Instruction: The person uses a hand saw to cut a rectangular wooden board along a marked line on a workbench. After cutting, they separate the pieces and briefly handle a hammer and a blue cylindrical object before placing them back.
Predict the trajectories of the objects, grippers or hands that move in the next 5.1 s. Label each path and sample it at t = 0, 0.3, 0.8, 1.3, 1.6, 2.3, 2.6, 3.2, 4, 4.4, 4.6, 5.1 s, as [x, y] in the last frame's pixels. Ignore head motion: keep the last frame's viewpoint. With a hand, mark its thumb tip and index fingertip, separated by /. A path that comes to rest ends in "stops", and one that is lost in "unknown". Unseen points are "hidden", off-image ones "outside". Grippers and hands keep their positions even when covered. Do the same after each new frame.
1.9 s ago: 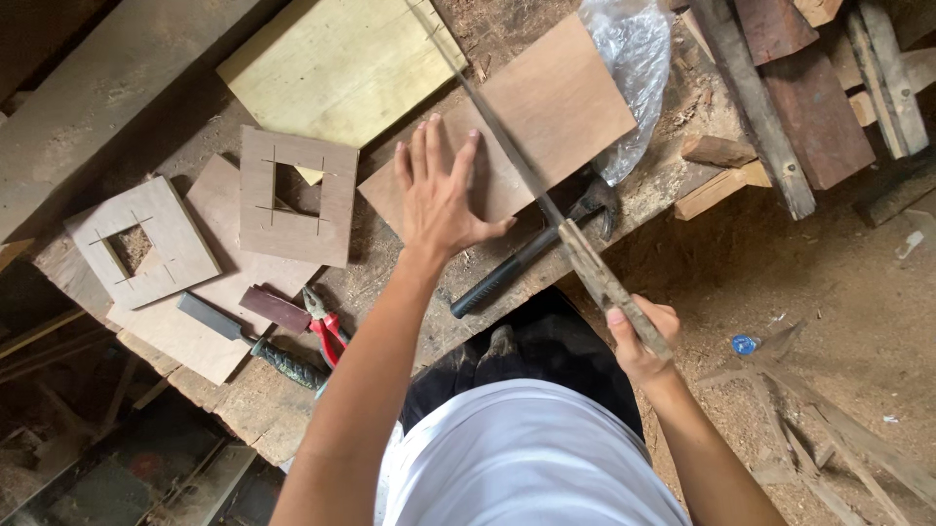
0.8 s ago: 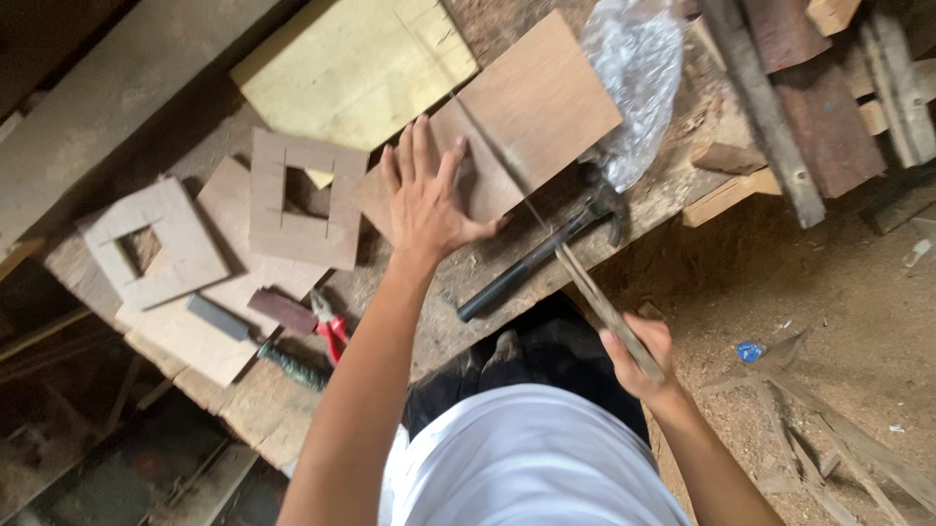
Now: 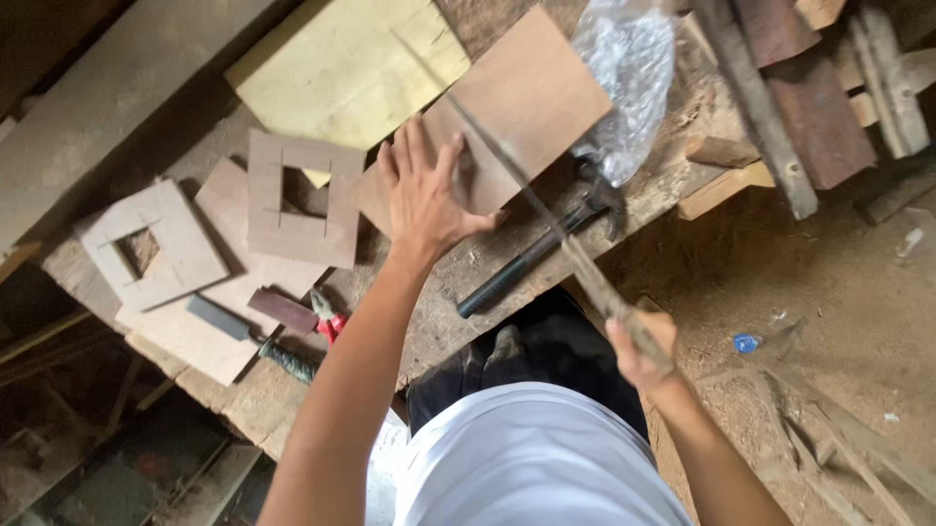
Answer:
hand saw with wooden handle: [559, 234] [554, 225] [537, 231] [534, 222] [539, 235] [532, 198] [567, 240] [569, 249] [545, 209] [555, 239] [541, 213] [545, 210]
plywood board, second half: [532, 91] [552, 95] [543, 111] [544, 106] [543, 111] [528, 93] [539, 103] [545, 106] [541, 99] [548, 109] [545, 108] [538, 105]
left hand: [507, 226]/[460, 137] [502, 227]/[469, 137] [495, 236]/[460, 152] [488, 234]/[461, 152] [499, 238]/[464, 146] [495, 227]/[462, 148] [496, 233]/[467, 155] [500, 228]/[469, 150] [502, 217]/[462, 145] [510, 239]/[478, 139] [504, 229]/[474, 150] [502, 223]/[468, 152]
right hand: [607, 327]/[604, 327] [605, 317]/[606, 324] [585, 324]/[592, 337] [584, 311]/[590, 328] [597, 324]/[600, 330] [585, 301]/[591, 309] [633, 340]/[631, 349] [633, 339]/[630, 343] [590, 290]/[597, 304] [611, 334]/[608, 342] [591, 296]/[598, 311] [592, 300]/[600, 319]

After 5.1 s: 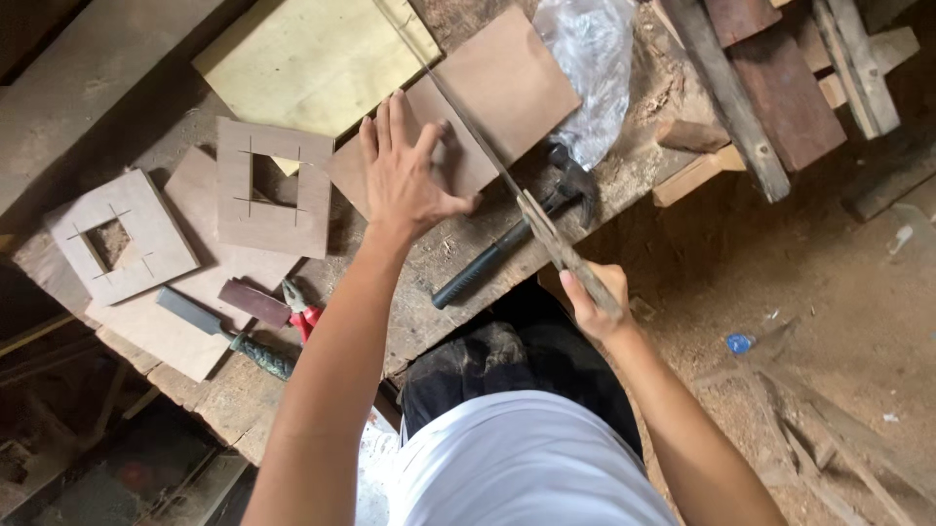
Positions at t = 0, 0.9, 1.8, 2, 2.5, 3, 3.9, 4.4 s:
hand saw with wooden handle: [518, 193] [541, 222] [532, 212] [528, 215] [517, 214] [517, 206] [532, 186] [537, 164]
plywood board, first half: [412, 149] [413, 145] [405, 140] [405, 137] [406, 143] [394, 136] [392, 153] [390, 166]
plywood board, second half: [506, 85] [506, 82] [510, 75] [509, 82] [507, 94] [498, 80] [513, 64] [513, 64]
left hand: [473, 205]/[438, 133] [473, 203]/[445, 125] [470, 186]/[437, 125] [469, 198]/[436, 129] [466, 206]/[438, 130] [467, 196]/[431, 129] [454, 193]/[415, 124] [443, 222]/[363, 142]
right hand: [565, 283]/[574, 302] [594, 309]/[605, 330] [592, 312]/[587, 325] [583, 309]/[590, 325] [576, 307]/[589, 321] [584, 300]/[591, 315] [571, 280]/[573, 293] [547, 270]/[569, 280]

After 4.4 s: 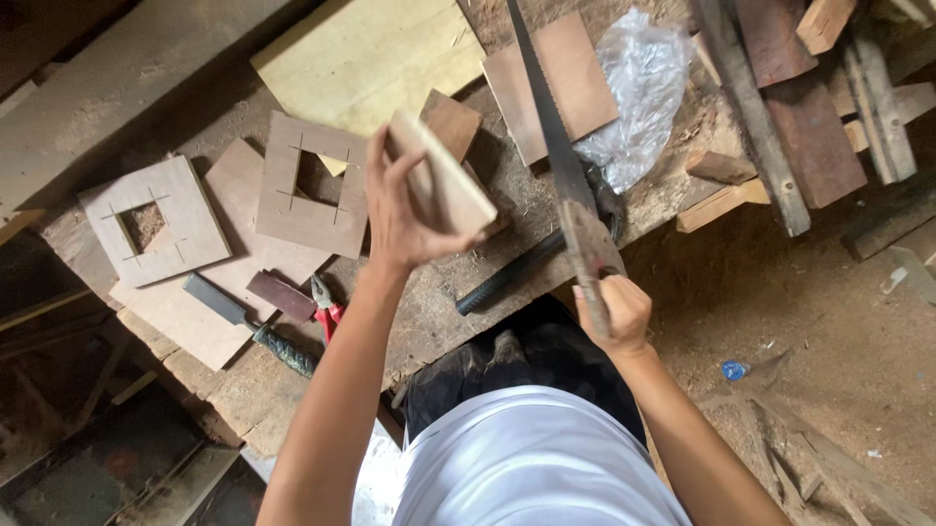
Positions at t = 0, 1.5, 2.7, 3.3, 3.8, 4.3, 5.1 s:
hand saw with wooden handle: [570, 183] [513, 184] stops
plywood board, first half: [439, 175] [405, 289] [464, 241] [460, 190] [455, 195] [448, 197] [448, 197]
plywood board, second half: [553, 88] [553, 88] [553, 88] [547, 87] [571, 82] [539, 116] [401, 220]
left hand: [482, 232]/[418, 151] [435, 297]/[357, 272] [422, 231]/[427, 234] [448, 202]/[388, 189] [504, 209]/[454, 176] [469, 206]/[480, 182] [374, 297]/[379, 290]
right hand: [576, 285]/[596, 296] [431, 311]/[415, 277] [544, 161]/[533, 146] [588, 124]/[613, 110] [603, 116]/[624, 133] [611, 134]/[584, 125] [460, 212]/[459, 222]

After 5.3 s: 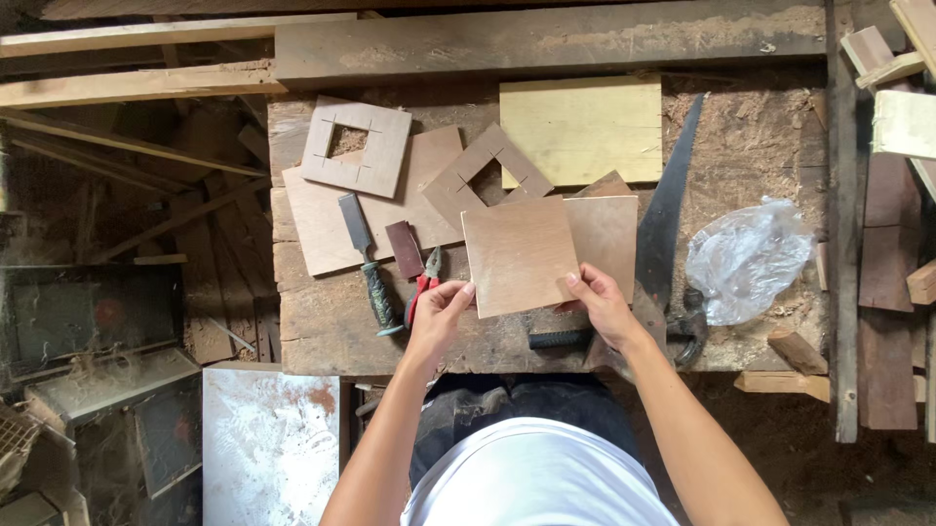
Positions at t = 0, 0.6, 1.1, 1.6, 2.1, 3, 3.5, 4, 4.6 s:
plywood board, second half: [521, 257] [485, 269] [462, 269] [489, 284] [489, 279] [478, 297] [461, 300] [465, 298] [463, 308]
black claw hammer: [614, 338] [614, 338] [614, 338] [616, 337] [624, 324] [633, 254] [606, 242] [585, 277] [534, 265]
left hand: [471, 288]/[479, 291] [432, 295]/[438, 299] [445, 299]/[430, 280] [464, 282]/[461, 264] [465, 282]/[462, 264] [434, 282]/[442, 281] [415, 297]/[424, 291] [447, 284]/[434, 284] [438, 297]/[432, 293]
right hand: [569, 274]/[563, 284] [524, 301]/[525, 307] [489, 328]/[494, 332] [539, 350]/[541, 318] [549, 328]/[550, 303] [693, 234]/[718, 231] [672, 218]/[677, 221] [599, 303]/[601, 285] [532, 279]/[541, 278]

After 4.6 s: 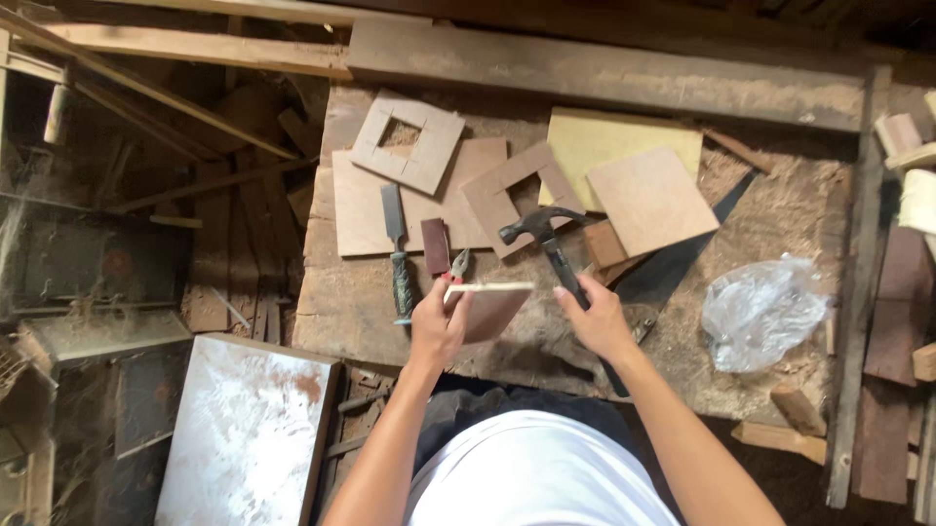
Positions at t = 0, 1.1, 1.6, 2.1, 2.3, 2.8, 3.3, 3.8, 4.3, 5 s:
plywood board, second half: [488, 308] [502, 311] [542, 290] [506, 302] [510, 305] [525, 274] [524, 236] [500, 244] [502, 252] [506, 256]
black claw hammer: [566, 278] [551, 279] [603, 278] [574, 286] [574, 287] [604, 261] [578, 260] [539, 276] [547, 272] [550, 273]
chisel with green handle and blue cap: [398, 254] [398, 254] [398, 254] [398, 254] [398, 254] [400, 258] [417, 257] [450, 284] [476, 269] [496, 251]
left hand: [469, 292]/[462, 288] [510, 311]/[493, 302] [534, 288]/[533, 273] [534, 306]/[549, 294] [534, 311]/[543, 293] [436, 304]/[397, 281] [423, 296]/[406, 285] [429, 273]/[404, 262] [443, 249]/[419, 225] [458, 214]/[442, 197]
right hand: [560, 292]/[567, 293] [528, 304]/[537, 287] [563, 306]/[577, 287] [546, 305]/[555, 288] [551, 308]/[557, 293] [565, 278]/[579, 265] [545, 271]/[562, 274] [524, 281]/[532, 277] [535, 288]/[542, 273] [530, 291]/[538, 282]

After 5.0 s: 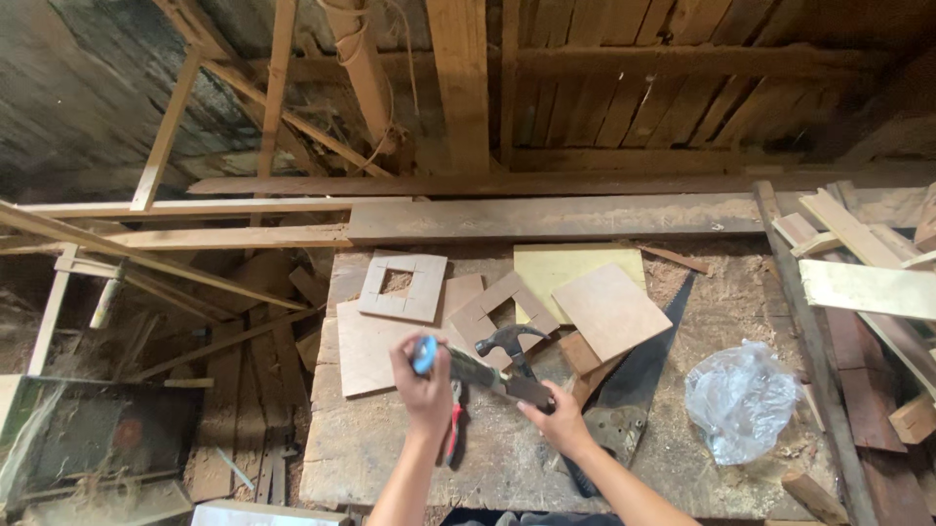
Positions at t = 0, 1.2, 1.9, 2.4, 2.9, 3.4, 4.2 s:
black claw hammer: [532, 387] [562, 394] [591, 400] stops
chisel with green handle and blue cap: [480, 374] [452, 386] [453, 388] [424, 396] [410, 384] [415, 385] [429, 373]
left hand: [440, 347]/[426, 335] [434, 360]/[436, 358] [432, 361]/[435, 358] [354, 364]/[377, 371] [332, 358]/[360, 366] [337, 367]/[368, 374] [404, 357]/[386, 345]
right hand: [521, 407]/[527, 397] [560, 415]/[563, 400] [522, 399]/[518, 380] [532, 393]/[534, 378] [513, 390]/[510, 372] [526, 392]/[522, 378] [518, 400]/[517, 385]

